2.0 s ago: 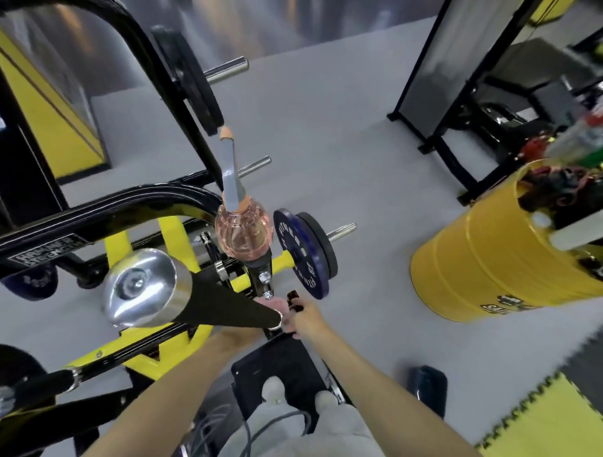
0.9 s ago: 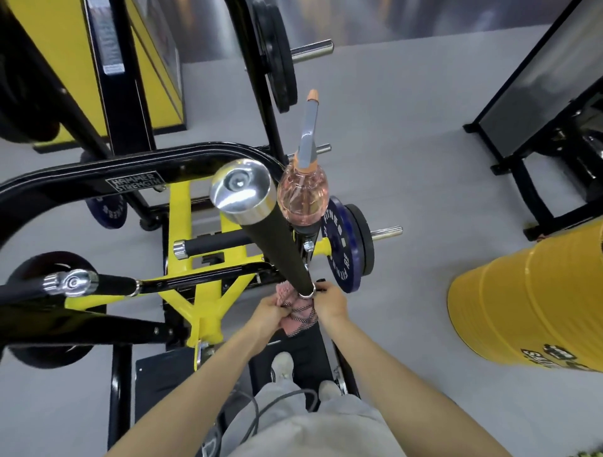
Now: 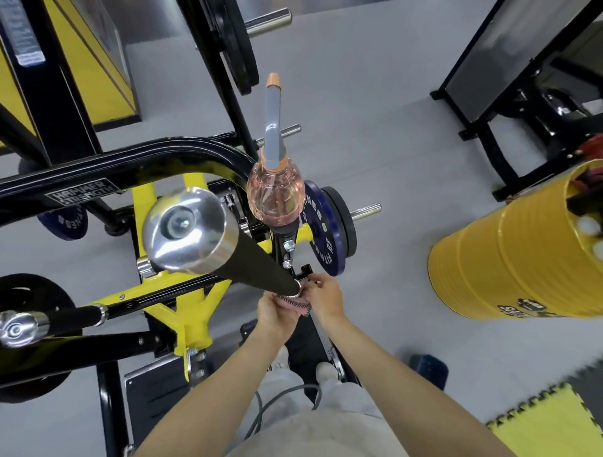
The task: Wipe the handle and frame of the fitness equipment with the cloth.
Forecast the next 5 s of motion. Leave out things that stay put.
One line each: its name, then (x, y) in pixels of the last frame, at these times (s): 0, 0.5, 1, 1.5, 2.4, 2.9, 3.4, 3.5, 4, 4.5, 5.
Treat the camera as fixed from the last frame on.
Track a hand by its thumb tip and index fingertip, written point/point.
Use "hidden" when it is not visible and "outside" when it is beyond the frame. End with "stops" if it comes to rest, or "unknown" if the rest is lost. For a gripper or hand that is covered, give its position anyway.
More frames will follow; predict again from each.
pink cloth: (292, 303) (296, 280) (299, 294) (300, 299) (320, 301) (299, 276) (294, 292) (297, 296) (304, 304) (297, 305) (275, 311)
left hand: (285, 289)/(299, 283) (273, 277)/(283, 273) (277, 294)/(282, 289) (274, 293)/(282, 291) (276, 308)/(278, 304) (268, 301)/(274, 300) (275, 287)/(283, 297) (273, 292)/(284, 299) (271, 299)/(281, 297) (260, 307)/(269, 301) (246, 316)/(257, 309)
right hand: (306, 286)/(302, 280) (319, 296)/(311, 287) (328, 297)/(322, 283) (336, 312)/(327, 301) (324, 294)/(323, 291) (304, 276)/(296, 277) (296, 282)/(287, 280) (299, 284)/(289, 281) (314, 292)/(302, 290) (302, 289)/(295, 288) (298, 297)/(297, 299)

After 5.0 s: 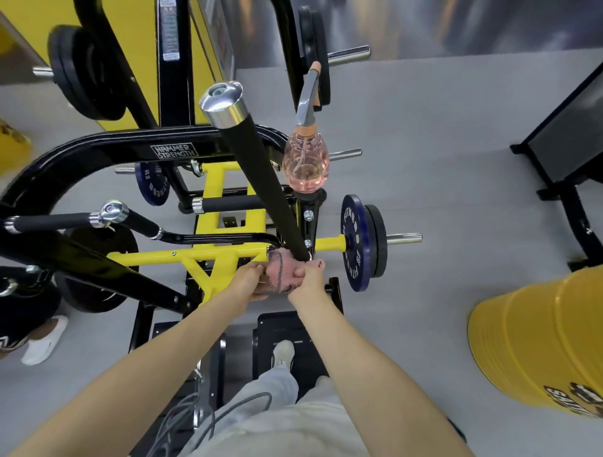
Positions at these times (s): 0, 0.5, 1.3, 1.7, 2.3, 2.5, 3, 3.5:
pink cloth: (284, 269) (303, 270) (337, 208) (324, 202) (335, 222) (330, 249) (289, 299) (268, 294)
pink spray bottle: (306, 159) (306, 159) (306, 159) (304, 162) (253, 178) (230, 209) (214, 298) (230, 279)
left hand: (259, 267)/(270, 266) (260, 268)/(271, 268) (277, 160)/(277, 147) (329, 146)/(315, 130) (264, 154)/(262, 154) (242, 169)/(234, 164) (233, 263)/(225, 250) (238, 245)/(234, 241)
right hand: (307, 266)/(304, 264) (305, 243)/(306, 261) (330, 180)/(341, 190) (316, 180)/(317, 176) (326, 193)/(335, 198) (323, 220)/(328, 224) (269, 278)/(281, 274) (250, 272)/(263, 270)

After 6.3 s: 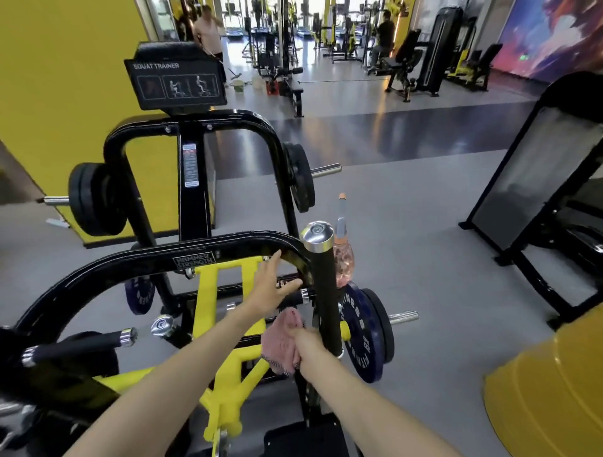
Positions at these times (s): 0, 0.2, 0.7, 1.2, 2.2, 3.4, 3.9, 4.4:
pink cloth: (282, 340) (271, 333) (216, 290) (239, 297) (232, 336) (226, 337) (228, 342) (209, 315)
left hand: (298, 282)/(282, 256) (275, 309)/(282, 316) (213, 293)/(227, 283) (242, 299)/(244, 307) (225, 320)/(231, 319) (213, 332)/(227, 327) (214, 333)/(224, 330) (201, 313)/(209, 303)
right hand: (286, 331)/(285, 330) (268, 331)/(270, 315) (267, 317)/(260, 300) (267, 311)/(260, 295) (268, 305)/(260, 302) stops

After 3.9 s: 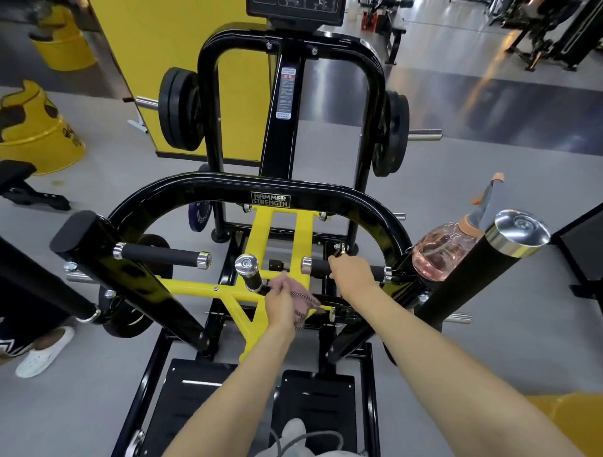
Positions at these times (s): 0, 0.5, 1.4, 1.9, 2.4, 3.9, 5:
pink cloth: (297, 296) (288, 265) (311, 266) (360, 262) (321, 261) (308, 243) (371, 289)
left hand: (285, 283)/(295, 283) (281, 261)/(289, 253) (327, 278)/(330, 265) (386, 274)/(390, 263) (322, 279)/(334, 273) (300, 245)/(311, 250) (381, 280)/(386, 282)
right hand: (343, 272)/(335, 263) (341, 272)/(336, 263) (368, 301)/(385, 269) (378, 281)/(378, 269) (373, 305)/(389, 272) (372, 307)/(368, 299) (379, 289)/(386, 274)

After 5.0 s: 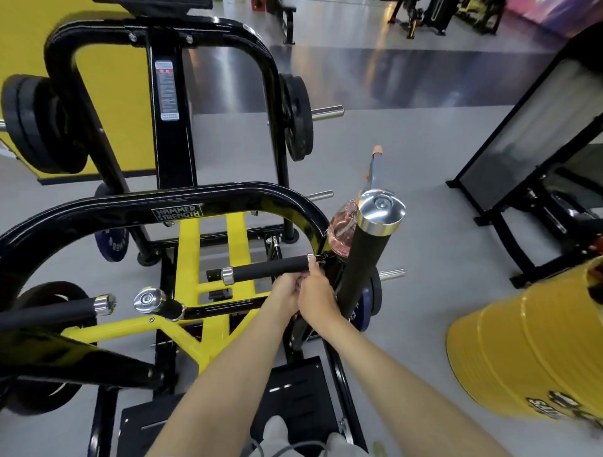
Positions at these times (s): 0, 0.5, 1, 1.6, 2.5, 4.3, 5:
pink cloth: (301, 280) (275, 289) (247, 299) (305, 287) (249, 285) (294, 262) (299, 273)
right hand: (306, 278)/(310, 261) (307, 288)/(312, 256) (304, 290)/(301, 256) (309, 313)/(310, 292) (296, 312)/(284, 277) (310, 314)/(324, 263) unknown

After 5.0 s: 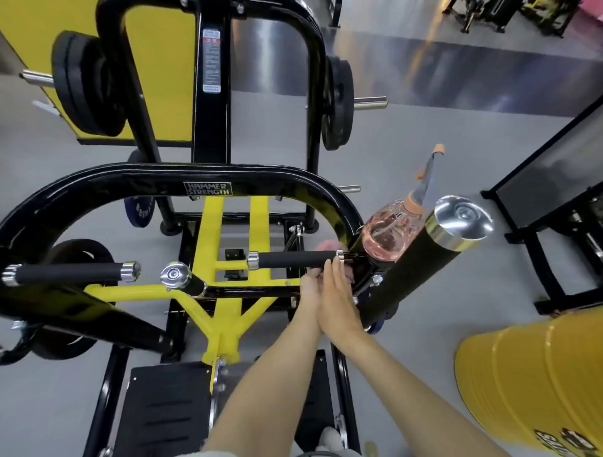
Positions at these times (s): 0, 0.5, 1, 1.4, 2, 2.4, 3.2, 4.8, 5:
pink cloth: (326, 268) (330, 277) (328, 255) (327, 253) (331, 255) (350, 237) (333, 261) (307, 312) (294, 323)
pink spray bottle: (391, 229) (391, 229) (391, 229) (391, 229) (391, 229) (391, 229) (391, 229) (375, 243) (337, 264)

